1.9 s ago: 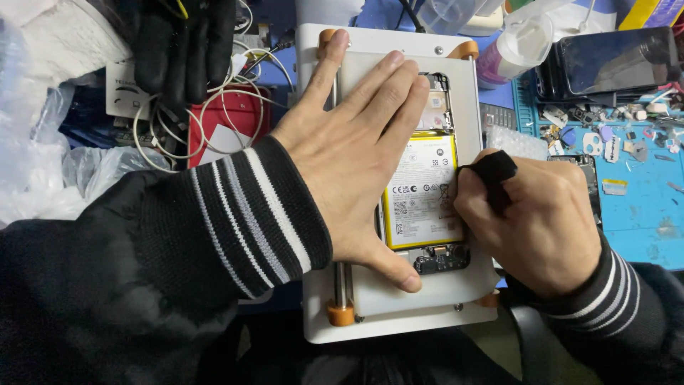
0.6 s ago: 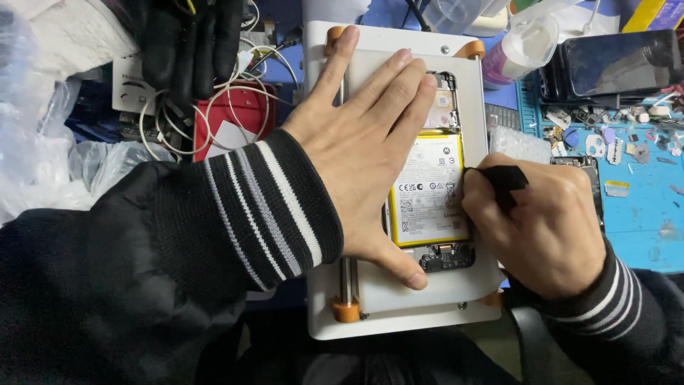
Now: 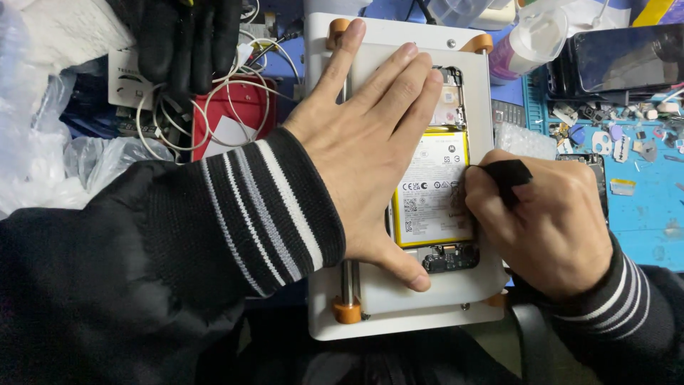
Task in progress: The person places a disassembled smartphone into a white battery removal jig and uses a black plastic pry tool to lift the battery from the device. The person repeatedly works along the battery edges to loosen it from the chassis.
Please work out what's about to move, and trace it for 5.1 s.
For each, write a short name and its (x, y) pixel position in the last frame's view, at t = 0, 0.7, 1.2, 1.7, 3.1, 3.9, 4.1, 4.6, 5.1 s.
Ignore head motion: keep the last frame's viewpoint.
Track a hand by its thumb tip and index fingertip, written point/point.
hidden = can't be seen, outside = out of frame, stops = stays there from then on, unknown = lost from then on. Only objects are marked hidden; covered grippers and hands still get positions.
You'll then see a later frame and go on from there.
black plastic pry tool: (503, 173) (520, 170) (521, 206) (518, 209) (491, 168) (513, 205) (510, 200) (503, 185) (495, 171)
left hand: (428, 292)/(428, 68) (422, 299)/(431, 75) (424, 298)/(428, 72) (425, 297)/(430, 71) (410, 278)/(449, 66) (419, 281)/(434, 66) stops
right hand: (477, 184)/(486, 209) (491, 176)/(504, 187) (491, 205)/(495, 223) (488, 201)/(492, 215) (475, 157)/(496, 174) (485, 201)/(493, 213) (486, 190)/(495, 210) (483, 179)/(491, 194) (475, 170)/(488, 185)

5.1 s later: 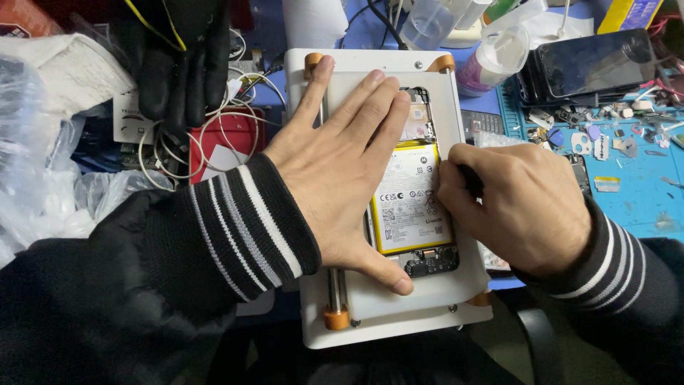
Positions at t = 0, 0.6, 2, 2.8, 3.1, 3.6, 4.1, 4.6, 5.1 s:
black plastic pry tool: (469, 179) (490, 201) (504, 228) (495, 230) (486, 226) (493, 215) (490, 227) (489, 230) (482, 229)
right hand: (451, 179)/(464, 192) (462, 202)/(469, 224) (472, 230)/(492, 262) (468, 236)/(481, 245) (460, 231)/(473, 238) (471, 231)/(480, 222) (467, 232)/(479, 249) (467, 234)/(472, 240) (461, 232)/(466, 240)

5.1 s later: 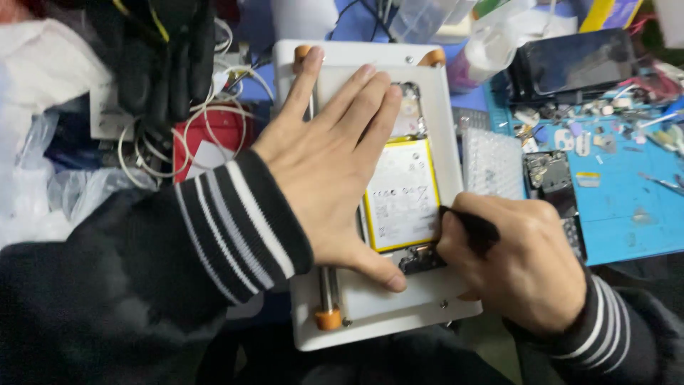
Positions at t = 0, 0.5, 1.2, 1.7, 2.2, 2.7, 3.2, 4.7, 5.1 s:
black plastic pry tool: (472, 225) (469, 221) (468, 224) (471, 215) (468, 210) (467, 203) (469, 205) (456, 185) (450, 174)
right hand: (452, 228)/(457, 236) (449, 229)/(467, 236) (447, 234)/(465, 240) (449, 223)/(465, 239) (444, 220)/(457, 236) (447, 218)/(453, 233) (449, 217)/(453, 229) (446, 199)/(459, 213) (444, 193)/(458, 201)

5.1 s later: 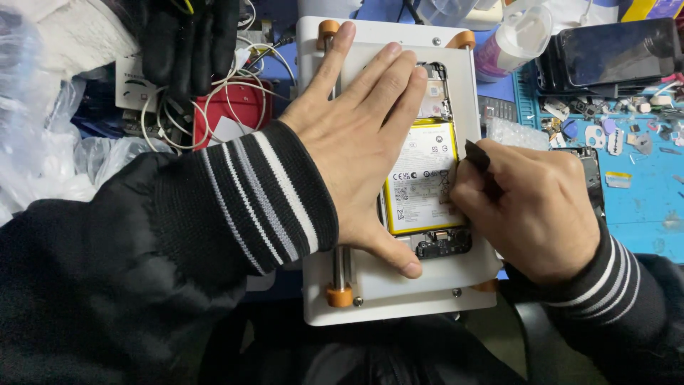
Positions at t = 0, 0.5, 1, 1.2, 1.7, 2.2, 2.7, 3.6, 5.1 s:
black plastic pry tool: (478, 157) (472, 146) (473, 117) (474, 109) (498, 134) (504, 192) (510, 194) (456, 156) (469, 179)
left hand: (418, 281)/(414, 66) (418, 278)/(414, 67) (418, 277)/(414, 67) (418, 276)/(414, 66) (418, 280)/(413, 64) (416, 282)/(413, 63) (417, 282)/(414, 68) (399, 263)/(424, 61) (407, 266)/(429, 64)
right hand: (469, 177)/(484, 186) (466, 166)/(489, 183) (463, 148)/(476, 159) (462, 139)/(472, 143) (472, 157)/(483, 180) (477, 200)/(480, 227) (490, 199)/(496, 199) (461, 167)/(480, 183) (483, 191)/(500, 198)

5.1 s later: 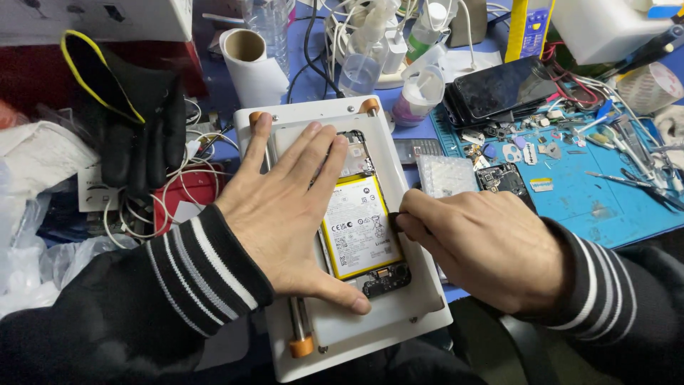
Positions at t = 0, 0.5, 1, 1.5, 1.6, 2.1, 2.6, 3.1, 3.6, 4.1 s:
black plastic pry tool: (397, 220) (411, 224) (406, 218) (414, 214) (415, 216) (415, 225) stops
left hand: (363, 311)/(335, 138) (364, 313)/(333, 138) (363, 313)/(335, 140) (366, 319)/(328, 143) (365, 320)/(327, 143) (368, 323)/(326, 142) (368, 319)/(329, 144) (372, 325)/(325, 144) stops
right hand: (410, 229)/(427, 232) (405, 231)/(419, 232) (394, 227)/(409, 228) (407, 228)/(410, 220) (403, 227)/(411, 228) (399, 235)/(403, 234) (397, 232)/(410, 236) (397, 226)/(407, 237) (396, 226)/(404, 238) (395, 230)/(409, 240)

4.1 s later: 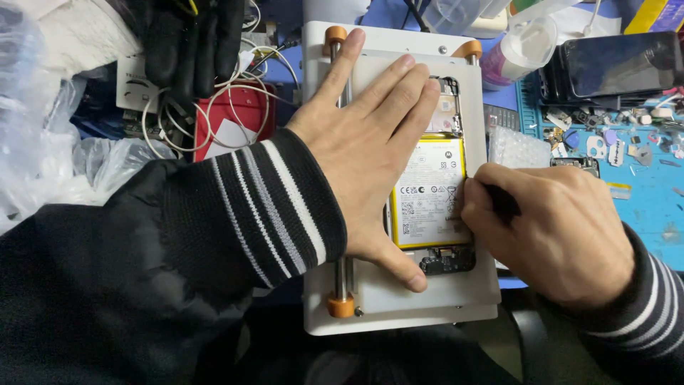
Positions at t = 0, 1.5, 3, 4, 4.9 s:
black plastic pry tool: (500, 199) (491, 196) (501, 225) (508, 237) (512, 224)
right hand: (475, 199)/(489, 214) (479, 177)/(502, 199) (481, 212)/(502, 241) (484, 225)/(502, 253) (490, 215)/(514, 248)

